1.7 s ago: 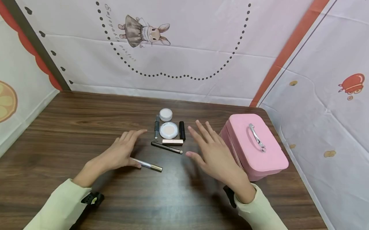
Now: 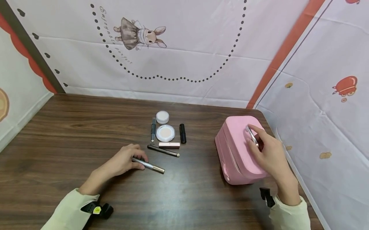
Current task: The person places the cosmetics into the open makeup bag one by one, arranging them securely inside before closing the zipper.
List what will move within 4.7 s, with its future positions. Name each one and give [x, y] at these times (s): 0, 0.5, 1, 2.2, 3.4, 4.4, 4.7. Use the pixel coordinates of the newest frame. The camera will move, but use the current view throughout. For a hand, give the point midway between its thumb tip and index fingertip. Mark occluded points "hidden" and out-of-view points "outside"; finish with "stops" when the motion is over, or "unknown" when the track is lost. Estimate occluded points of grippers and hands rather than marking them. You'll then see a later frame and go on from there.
pink makeup bag: [243, 150] [233, 149] [221, 146] [230, 144] [238, 142] stops
silver and gold cosmetic pen: [149, 165] [154, 166] [156, 166] [157, 166] [157, 166] [168, 159] [178, 152]
left hand: [143, 167] [149, 167] [151, 167] [152, 168] [152, 168] [162, 159] [172, 151]
right hand: [247, 134] [240, 128] [230, 124] [257, 119] [278, 124] [277, 127] [276, 127]

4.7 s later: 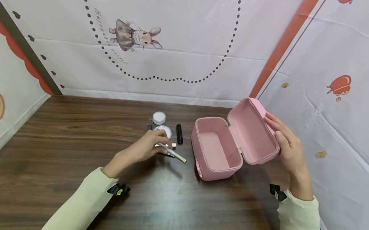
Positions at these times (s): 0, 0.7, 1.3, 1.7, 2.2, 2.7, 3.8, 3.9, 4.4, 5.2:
silver and gold cosmetic pen: [173, 153] [193, 141] [208, 143] [212, 150] [209, 153] hidden hidden hidden hidden hidden
left hand: [168, 152] [187, 139] [202, 137] [207, 144] [204, 145] [201, 147] [205, 141] [204, 138] [182, 134] [153, 142]

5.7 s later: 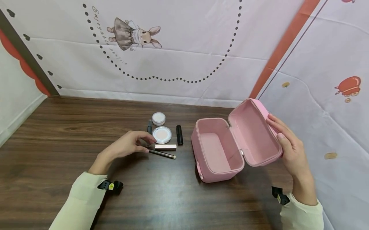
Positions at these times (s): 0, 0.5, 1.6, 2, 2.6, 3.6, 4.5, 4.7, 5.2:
slim black makeup brush: [160, 153] [160, 153] [160, 154] [157, 164] [158, 166] [165, 153] [182, 137] [187, 138] [204, 135]
left hand: [150, 147] [148, 148] [145, 154] [147, 157] [146, 162] [152, 142] [170, 122] [177, 122] [198, 118]

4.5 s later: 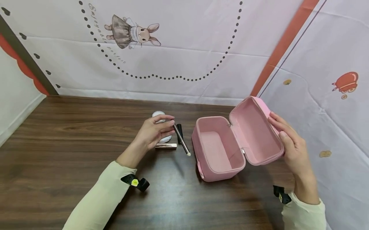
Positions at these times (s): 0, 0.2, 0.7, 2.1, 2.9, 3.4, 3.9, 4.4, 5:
slim black makeup brush: [182, 140] [188, 141] [205, 136] [215, 155] [211, 158] [208, 156] [206, 153] hidden hidden
left hand: [170, 121] [177, 121] [198, 117] [219, 146] [214, 145] [208, 144] [203, 142] stops

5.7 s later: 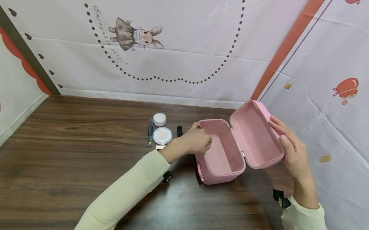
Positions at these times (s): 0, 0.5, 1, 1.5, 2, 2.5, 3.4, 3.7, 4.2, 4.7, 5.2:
left hand: [205, 145] [206, 144] [189, 136] [168, 134] [161, 134] [163, 135] [166, 135] stops

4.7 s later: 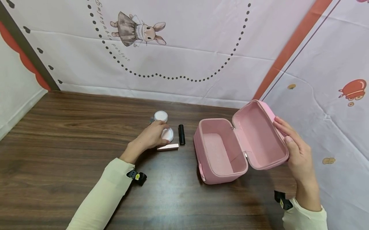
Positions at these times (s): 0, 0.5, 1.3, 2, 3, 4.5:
round powder compact: [165, 135] [165, 135] [180, 128] [196, 131] [222, 140] [217, 155]
left hand: [167, 135] [167, 135] [180, 129] [198, 130] [224, 137] [220, 151]

